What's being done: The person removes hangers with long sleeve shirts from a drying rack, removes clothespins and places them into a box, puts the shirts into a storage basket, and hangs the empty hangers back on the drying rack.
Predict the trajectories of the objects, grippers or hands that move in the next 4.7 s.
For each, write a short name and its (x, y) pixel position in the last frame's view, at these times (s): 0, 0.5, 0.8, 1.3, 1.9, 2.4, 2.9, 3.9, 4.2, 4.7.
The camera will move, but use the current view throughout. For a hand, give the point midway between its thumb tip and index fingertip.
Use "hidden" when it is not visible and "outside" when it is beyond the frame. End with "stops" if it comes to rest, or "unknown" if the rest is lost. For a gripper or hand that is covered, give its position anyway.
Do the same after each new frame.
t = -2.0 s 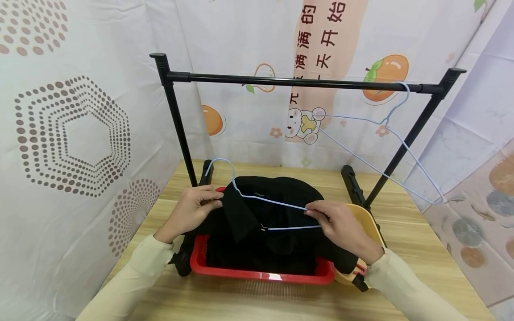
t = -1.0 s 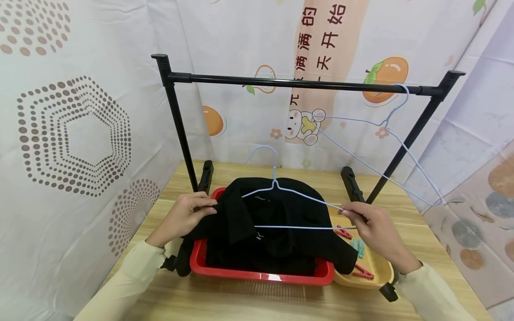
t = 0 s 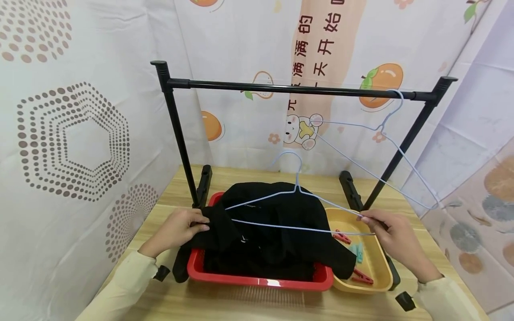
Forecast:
light blue wire hanger: (297, 207) (298, 202) (299, 201) (303, 195) (321, 171) (348, 146) (352, 142) (349, 159) stops
left hand: (205, 228) (201, 233) (194, 235) (193, 242) (193, 242) (193, 241) (193, 241) (192, 235) (192, 231) (196, 239)
right hand: (363, 221) (365, 221) (365, 221) (368, 219) (384, 205) (406, 190) (409, 179) (358, 229) (332, 248) (328, 252)

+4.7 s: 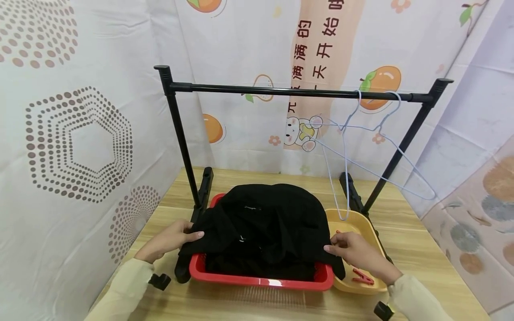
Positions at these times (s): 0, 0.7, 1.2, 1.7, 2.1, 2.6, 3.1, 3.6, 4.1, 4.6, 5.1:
left hand: (197, 240) (215, 224) (222, 253) (216, 233) (227, 200) (237, 197) (232, 187) (215, 230) (214, 247) (236, 203) (248, 206)
right hand: (328, 252) (308, 220) (290, 259) (303, 231) (312, 206) (314, 209) (310, 191) (293, 227) (290, 271) (290, 270) (311, 220)

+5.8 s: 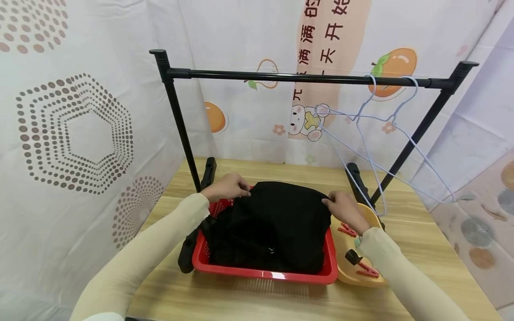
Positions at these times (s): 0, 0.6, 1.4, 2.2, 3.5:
black long sleeve shirt: (273, 225) (257, 221) (262, 224) (259, 222) hidden
left hand: (247, 195) (215, 220) (217, 249) (245, 194) unknown
right hand: (326, 205) (304, 226) (310, 258) (297, 232) unknown

